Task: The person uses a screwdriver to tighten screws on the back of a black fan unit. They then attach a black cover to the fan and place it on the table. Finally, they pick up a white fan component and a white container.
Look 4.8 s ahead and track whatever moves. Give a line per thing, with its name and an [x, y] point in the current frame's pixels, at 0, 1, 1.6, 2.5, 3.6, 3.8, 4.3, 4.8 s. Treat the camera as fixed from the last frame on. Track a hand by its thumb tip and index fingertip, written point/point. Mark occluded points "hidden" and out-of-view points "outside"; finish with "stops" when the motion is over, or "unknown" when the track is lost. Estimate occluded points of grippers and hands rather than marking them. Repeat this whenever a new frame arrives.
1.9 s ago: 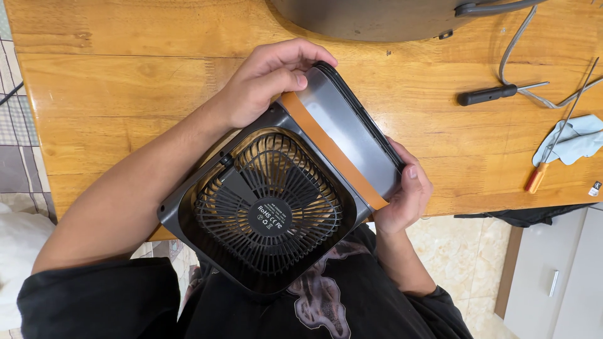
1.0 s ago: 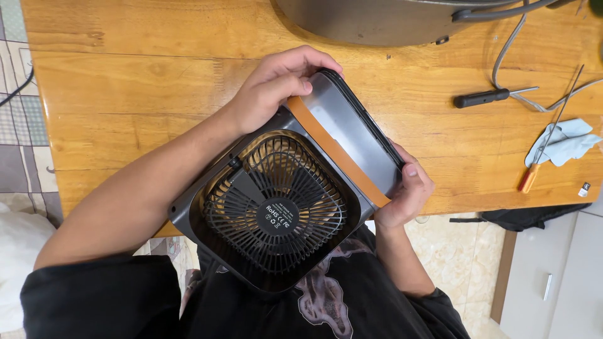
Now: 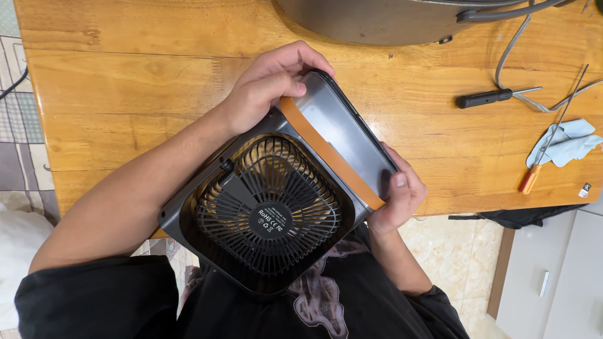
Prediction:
black fan with orange strap and black cover: [284, 188] [306, 184] [307, 188] [364, 195] [427, 185] [428, 210] [422, 223] [433, 250]
left hand: [303, 90]/[330, 76] [300, 86]/[326, 72] [298, 88]/[318, 82] [304, 144]/[327, 119] [306, 268]/[343, 245] [321, 270]/[344, 288] [331, 286]/[340, 305] [349, 332]/[355, 315]
right hand: [400, 174]/[387, 148] [408, 149]/[395, 136] [406, 147]/[393, 137] [508, 187]/[474, 157] [546, 278]/[554, 225] [539, 288]/[538, 234] [526, 301]/[551, 234] outside/[541, 263]

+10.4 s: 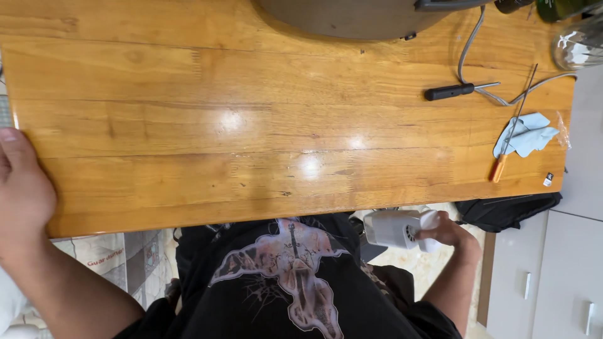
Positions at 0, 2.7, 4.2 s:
white container with clear base: hidden [42, 51] [91, 45]
white fan component with cord: [398, 229] hidden [293, 87]
left hand: [12, 136]/[28, 142] [125, 115]/outside [228, 164]/[128, 126]

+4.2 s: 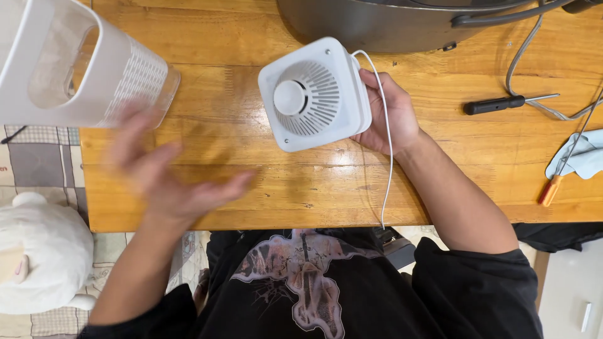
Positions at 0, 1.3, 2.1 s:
white fan component with cord: [314, 94] [299, 141] [317, 143]
left hand: [239, 177]/[140, 146] [284, 193]/[298, 86] [350, 179]/[362, 106]
right hand: [365, 72]/[328, 85] [490, 118]/[487, 90] [479, 118]/[445, 84]

